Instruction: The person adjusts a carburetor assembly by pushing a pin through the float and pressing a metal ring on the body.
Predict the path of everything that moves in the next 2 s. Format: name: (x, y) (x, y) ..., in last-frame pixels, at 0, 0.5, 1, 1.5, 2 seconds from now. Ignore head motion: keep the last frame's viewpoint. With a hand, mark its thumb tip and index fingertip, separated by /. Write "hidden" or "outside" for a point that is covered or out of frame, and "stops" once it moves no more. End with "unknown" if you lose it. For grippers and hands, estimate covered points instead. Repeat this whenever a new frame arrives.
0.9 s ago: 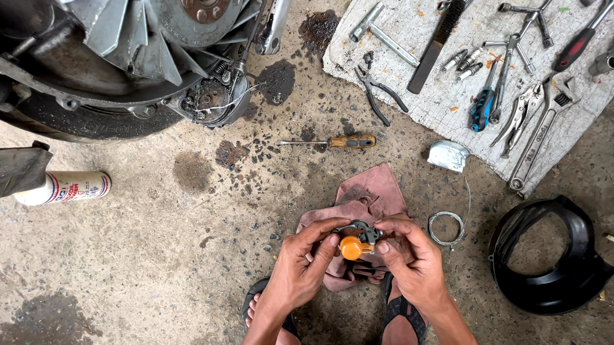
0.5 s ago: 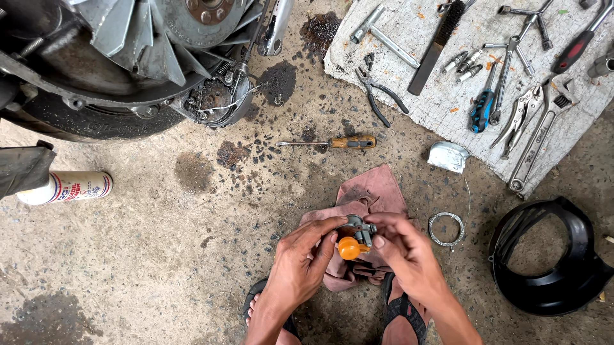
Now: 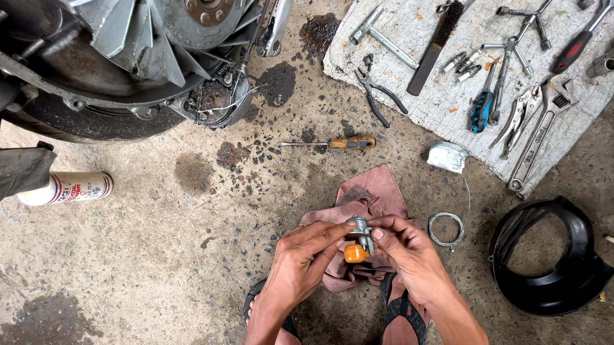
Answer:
metal carburetor assembly with orange float: (359, 239) (359, 235) (342, 238) (336, 234) (333, 238)
left hand: (339, 242)/(355, 226) (337, 239)/(335, 240) (316, 244)/(319, 247) (309, 234)/(316, 231) (306, 244)/(308, 236)
right hand: (376, 234)/(367, 226) (378, 238)/(378, 222) (364, 253)/(366, 238) (353, 253)/(370, 234) (357, 253)/(362, 235)

